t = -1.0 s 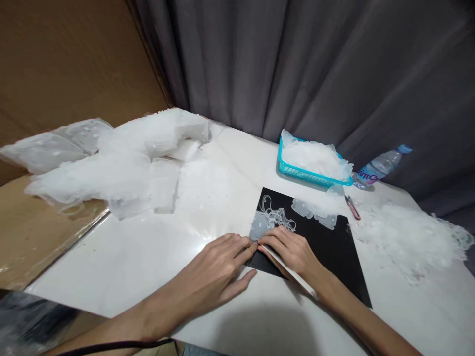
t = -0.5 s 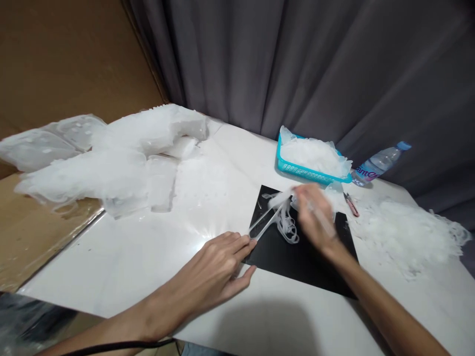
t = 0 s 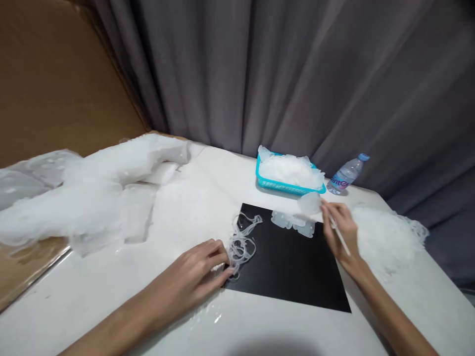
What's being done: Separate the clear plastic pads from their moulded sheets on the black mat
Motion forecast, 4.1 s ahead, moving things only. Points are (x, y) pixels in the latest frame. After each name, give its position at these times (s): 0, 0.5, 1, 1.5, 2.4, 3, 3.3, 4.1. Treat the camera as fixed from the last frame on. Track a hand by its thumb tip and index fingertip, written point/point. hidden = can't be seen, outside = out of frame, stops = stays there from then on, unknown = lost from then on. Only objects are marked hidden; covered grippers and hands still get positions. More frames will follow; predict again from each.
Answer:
white stick tool: (338, 233) (361, 246) (337, 251) stops
stringy clear sheet trim: (242, 245) (235, 226) hidden hidden (237, 229) stops
stack of clear plastic pads: (292, 222) (292, 222) (292, 222) (286, 224) (286, 248) (286, 250) (286, 245) (289, 249)
clear plastic pad: (310, 204) (298, 230) (298, 230) hidden hidden hidden hidden hidden
left hand: (231, 268)/(233, 273) (222, 217)/(226, 212) (287, 208)/(281, 204) (294, 210)/(289, 223) (272, 221)/(292, 236) (291, 246)/(293, 239) (280, 229)/(292, 234) (287, 235)/(297, 237)
right hand: (325, 210)/(319, 200) (318, 255)/(307, 239) (339, 236)/(328, 235) (308, 230)/(302, 221) (327, 227)/(327, 223) (296, 240)/(302, 249) (339, 219)/(340, 224) (302, 239)/(304, 245)

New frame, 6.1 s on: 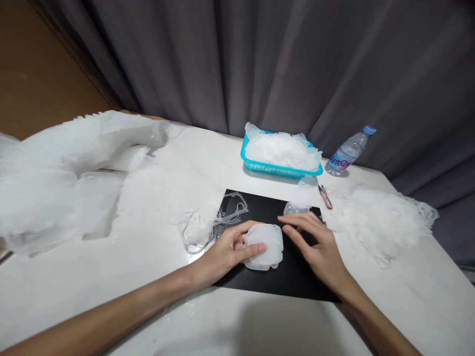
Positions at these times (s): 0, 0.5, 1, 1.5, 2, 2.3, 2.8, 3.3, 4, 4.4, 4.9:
stack of clear plastic pads: (264, 246) (265, 243) (265, 240) (264, 241) (264, 241) (266, 243) (263, 240) (259, 233) (256, 233) (266, 244) (268, 241)
left hand: (269, 246)/(273, 231) (268, 242)/(275, 226) (252, 213)/(273, 227) (266, 240)/(270, 226) (265, 238)/(272, 223) (267, 242)/(273, 224) (265, 232)/(273, 227) (261, 225)/(266, 224) (255, 216)/(262, 221) (269, 239)/(270, 230) (269, 234)/(270, 230)
right hand: (288, 226)/(279, 220) (303, 210)/(302, 207) (289, 244)/(282, 242) (297, 214)/(299, 200) (308, 208)/(304, 208) (325, 201)/(323, 202) (326, 203)/(324, 205) (324, 202)/(322, 204) (261, 261)/(253, 259) (282, 225)/(279, 216) (331, 200)/(332, 203)

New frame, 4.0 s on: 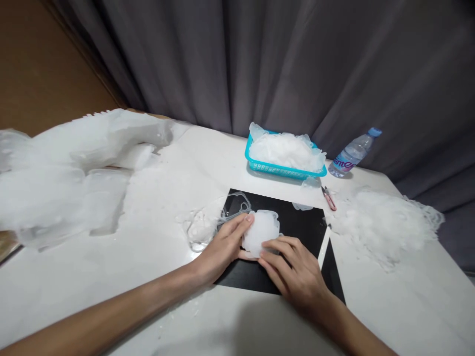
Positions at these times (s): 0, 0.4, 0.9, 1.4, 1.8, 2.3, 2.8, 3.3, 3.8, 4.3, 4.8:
pink thread snips: (328, 199) (328, 199) (328, 199) (328, 199) (328, 199) (328, 199) (328, 199) (329, 190) (333, 196) (330, 202) (303, 233)
stack of clear plastic pads: (261, 232) (271, 244) (273, 240) (264, 236) (232, 186) (247, 163) (284, 132) hidden hidden hidden hidden
clear plastic pad: hidden hidden (318, 206) (298, 259) (312, 241) (325, 232) (320, 231) (293, 226) (278, 249) (274, 258) (275, 259)
left hand: (261, 216)/(267, 220) (274, 239)/(274, 230) (275, 234)/(275, 229) (265, 217)/(265, 221) (229, 170)/(233, 172) (248, 152)/(241, 155) (293, 119)/(290, 119) (310, 221)/(297, 223) (291, 235)/(285, 243) (287, 238)/(284, 249) (290, 239)/(283, 251)
right hand: (266, 261)/(258, 258) (286, 225)/(284, 216) (336, 201)/(337, 204) (281, 234)/(286, 243) (295, 226)/(292, 227) (317, 212)/(317, 215) (314, 208)/(313, 214) (327, 193)/(321, 194) (341, 199)/(336, 200) (335, 206)/(319, 208) (311, 234)/(296, 241)

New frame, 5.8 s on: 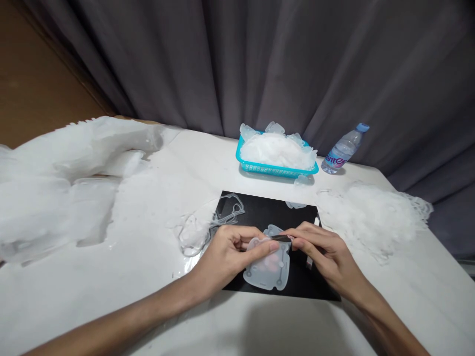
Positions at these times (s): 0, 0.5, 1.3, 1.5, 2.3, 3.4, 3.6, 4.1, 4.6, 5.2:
pink thread snips: (287, 238) (289, 236) (286, 239) (286, 239) (292, 225) (294, 238) (295, 240) (352, 199) (300, 234) (320, 210)
clear plastic pad: (264, 264) (265, 262) (265, 263) (265, 264) (266, 266) (270, 277) (271, 275) (272, 271) (271, 273) (273, 243)
left hand: (280, 245)/(274, 260) (278, 242)/(272, 257) (279, 246)/(272, 260) (279, 245)/(273, 259) (279, 246)/(272, 260) (287, 262)/(267, 264) (285, 260)/(268, 264) (286, 254)/(268, 259) (286, 257)/(267, 261) (260, 208)/(269, 224)
right hand: (294, 242)/(278, 235) (298, 238)/(282, 229) (295, 242)/(279, 230) (296, 242)/(278, 231) (297, 226)/(282, 226) (276, 250)/(279, 256) (274, 243)/(287, 257) (339, 200)/(346, 202) (277, 242)/(285, 252) (310, 210)/(306, 218)

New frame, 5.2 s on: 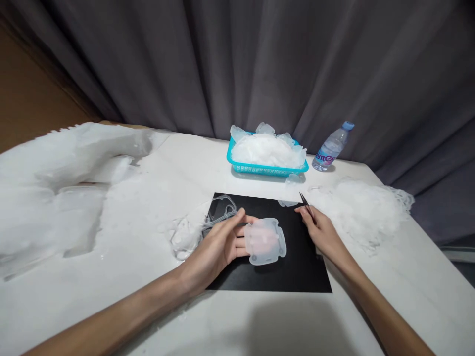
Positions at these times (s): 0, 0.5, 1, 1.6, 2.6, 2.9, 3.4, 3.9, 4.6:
pink thread snips: (307, 208) (303, 207) (303, 210) (304, 213) (303, 220) stops
clear plastic pad: (263, 242) (263, 238) (258, 232) (250, 202) hidden hidden hidden hidden hidden
clear plastic pad: (266, 235) (266, 235) (266, 235) (266, 235) (265, 245) (277, 204) hidden hidden hidden
clear plastic pad: (288, 199) (288, 199) (288, 199) (288, 199) (288, 199) (288, 199) (288, 199) (281, 200) (251, 232)
clear plastic pad: (295, 181) (295, 181) (295, 181) (295, 181) (295, 181) (295, 181) (295, 181) (294, 181) (292, 230)
left hand: (249, 209)/(259, 224) (235, 198)/(259, 218) (241, 202)/(258, 216) (252, 193)/(248, 196) (261, 245)/(255, 234) (271, 197)/(261, 198) (271, 180)/(264, 181) (288, 200)/(271, 195) (246, 212)/(256, 224)
right hand: (300, 208)/(297, 216) (303, 213)/(307, 220) (303, 213)/(306, 219) (294, 212)/(301, 220) (297, 225)/(299, 224) (294, 211)/(294, 209) (280, 218)/(278, 201) (296, 184)/(295, 175) (289, 221)/(294, 231)

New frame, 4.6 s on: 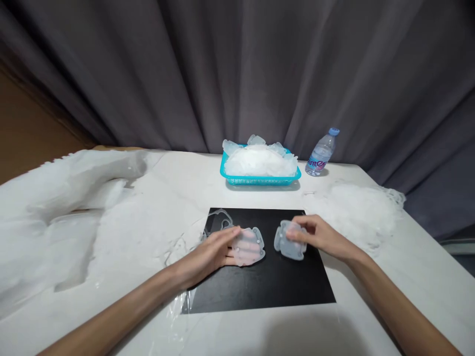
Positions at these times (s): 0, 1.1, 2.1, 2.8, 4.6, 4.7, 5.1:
clear plastic pad: (290, 240) (288, 257) (287, 258) (285, 247) hidden hidden hidden
moulded clear plastic sheet: hidden hidden hidden hidden (127, 219) (130, 223) (220, 246)
left hand: (243, 226)/(255, 237) (233, 212)/(258, 237) (233, 212)/(257, 239) (250, 235)/(253, 243) (168, 235)/(150, 241) (162, 239)/(150, 245) (251, 257)/(248, 265)
right hand: (287, 231)/(294, 240) (299, 211)/(286, 254) (295, 215)/(284, 256) (280, 235)/(283, 243) (380, 196)/(395, 190) (381, 196)/(391, 196) (293, 241)/(291, 234)

